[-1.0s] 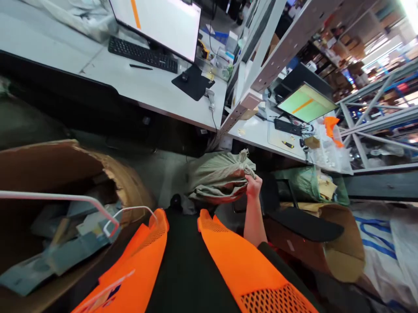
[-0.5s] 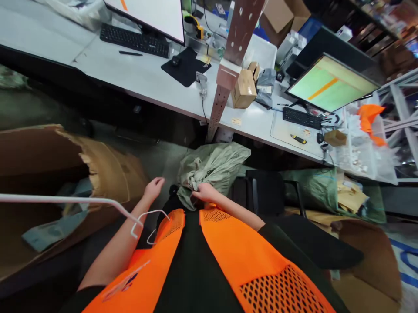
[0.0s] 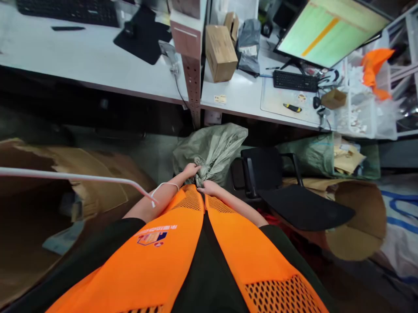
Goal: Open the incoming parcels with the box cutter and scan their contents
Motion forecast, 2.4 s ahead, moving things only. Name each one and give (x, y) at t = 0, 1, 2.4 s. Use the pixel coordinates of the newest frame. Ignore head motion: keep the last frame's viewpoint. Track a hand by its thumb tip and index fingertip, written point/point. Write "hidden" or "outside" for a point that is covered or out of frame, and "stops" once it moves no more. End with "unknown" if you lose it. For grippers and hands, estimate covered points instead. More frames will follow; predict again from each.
green woven sack: (210, 152) (213, 152) (219, 152)
left hand: (203, 165)/(198, 169) (203, 176)/(206, 177) (208, 166)/(209, 163)
right hand: (198, 188)/(203, 189) (209, 167)/(213, 172) (213, 176)/(217, 172)

